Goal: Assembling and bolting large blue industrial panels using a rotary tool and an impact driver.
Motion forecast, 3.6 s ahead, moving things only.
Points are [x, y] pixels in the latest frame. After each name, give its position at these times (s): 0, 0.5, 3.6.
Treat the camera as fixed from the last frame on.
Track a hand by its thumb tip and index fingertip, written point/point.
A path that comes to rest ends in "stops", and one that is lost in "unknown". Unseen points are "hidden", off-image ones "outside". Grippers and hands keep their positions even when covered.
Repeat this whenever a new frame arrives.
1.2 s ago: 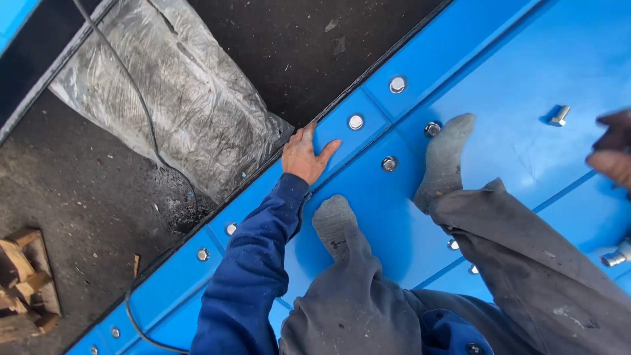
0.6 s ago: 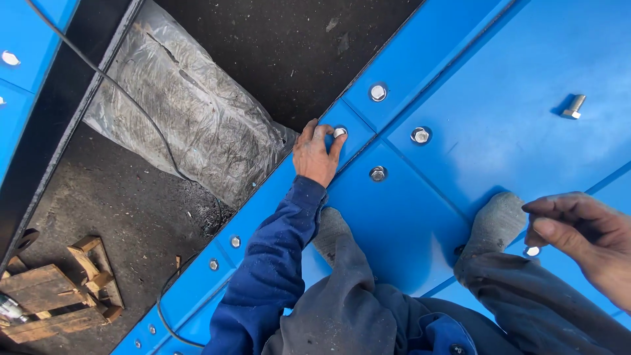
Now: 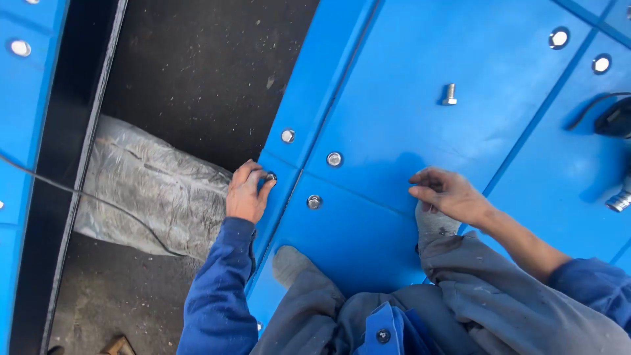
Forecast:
loose silver hex bolt: [450, 95] [450, 95] [570, 163]
left hand: [272, 182]/[264, 175] [283, 154]/[258, 143] [340, 119]/[343, 83]
right hand: [413, 190]/[412, 182] [441, 103]/[459, 76] [531, 161]/[558, 145]

